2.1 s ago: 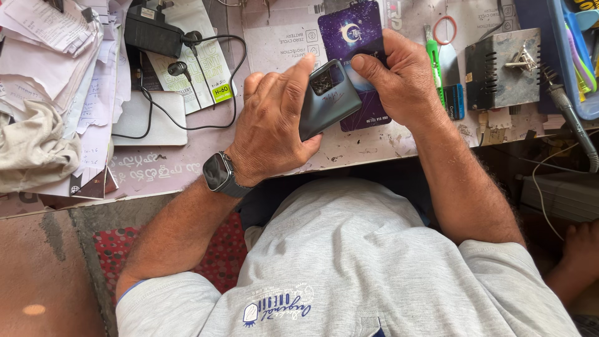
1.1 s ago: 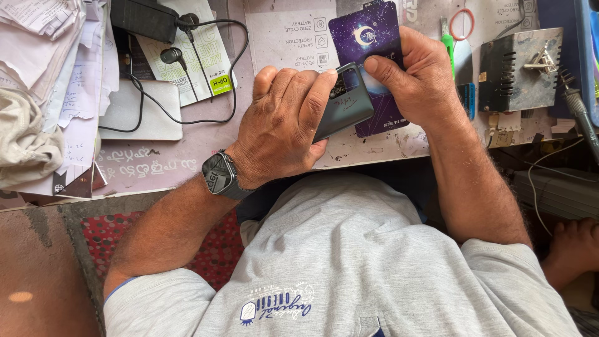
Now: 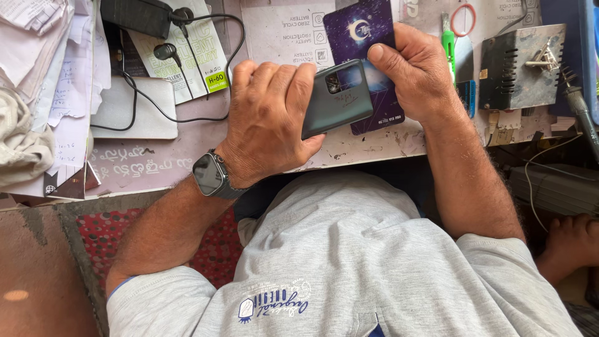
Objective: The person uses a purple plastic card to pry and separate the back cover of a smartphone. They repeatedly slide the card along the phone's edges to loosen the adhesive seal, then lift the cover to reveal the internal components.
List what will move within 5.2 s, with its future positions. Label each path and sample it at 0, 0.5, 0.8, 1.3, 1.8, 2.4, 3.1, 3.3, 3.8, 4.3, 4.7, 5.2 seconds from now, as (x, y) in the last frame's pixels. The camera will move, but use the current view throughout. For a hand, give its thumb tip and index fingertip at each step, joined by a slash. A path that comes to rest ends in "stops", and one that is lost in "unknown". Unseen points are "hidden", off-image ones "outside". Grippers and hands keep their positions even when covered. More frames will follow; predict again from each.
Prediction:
purple plastic card: (365, 62) (364, 66) (357, 70) (354, 68) (344, 45) (350, 52) (344, 46) (341, 47) (348, 47) (343, 46) (359, 103) (360, 88)
grey-blue phone back cover: (333, 99) (334, 105) (339, 111) (339, 111) (328, 93) (333, 100) (336, 95) (335, 95) (331, 94) (328, 94) (340, 88) (342, 81)
black smartphone body: (335, 101) (333, 107) hidden hidden hidden hidden hidden hidden hidden hidden (352, 137) (354, 137)
left hand: (323, 135)/(314, 66) (324, 139)/(322, 76) (328, 145)/(328, 85) (328, 144)/(328, 77) (324, 130)/(306, 56) (329, 136)/(316, 62) (330, 134)/(315, 61) (328, 132)/(316, 62) (316, 136)/(299, 66) (312, 134)/(296, 79) (326, 130)/(306, 92) (324, 119)/(312, 75)
right hand: (374, 51)/(363, 46) (370, 54)/(361, 47) (361, 63)/(352, 57) (361, 60)/(352, 57) (379, 97)/(377, 65) (383, 110)/(379, 86) (370, 108)/(369, 86) (368, 107)/(368, 88) (383, 94)/(380, 79) (372, 103)/(375, 73) (376, 97)/(379, 58) (376, 92)/(383, 45)

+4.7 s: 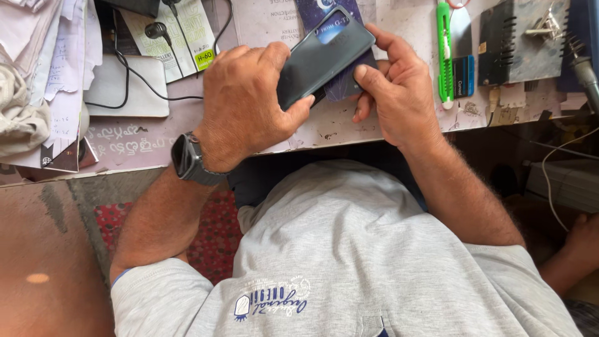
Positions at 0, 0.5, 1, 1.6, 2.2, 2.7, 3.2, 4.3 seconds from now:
purple plastic card: (344, 77) (346, 61) (348, 50) (345, 39) (354, 42) (367, 36) (376, 19) (411, 16)
grey-blue phone back cover: (320, 58) (322, 50) (326, 38) (328, 34) (332, 36) (342, 44) (357, 45) (316, 50)
black smartphone body: (318, 95) (324, 98) (333, 94) (334, 89) (341, 90) (366, 84) (366, 84) (336, 83)
left hand: (308, 103)/(286, 62) (306, 90)/(291, 45) (301, 80)/(291, 46) (296, 70)/(292, 37) (300, 74)/(297, 33) (311, 81)/(304, 56) (321, 85)/(304, 85) (288, 83)/(283, 78)
right hand: (360, 69)/(364, 29) (360, 63)/(367, 16) (361, 64)/(366, 19) (362, 64)/(369, 16) (373, 62)/(375, 17) (400, 40)/(394, 16) (415, 24)/(408, 15) (340, 77)/(364, 47)

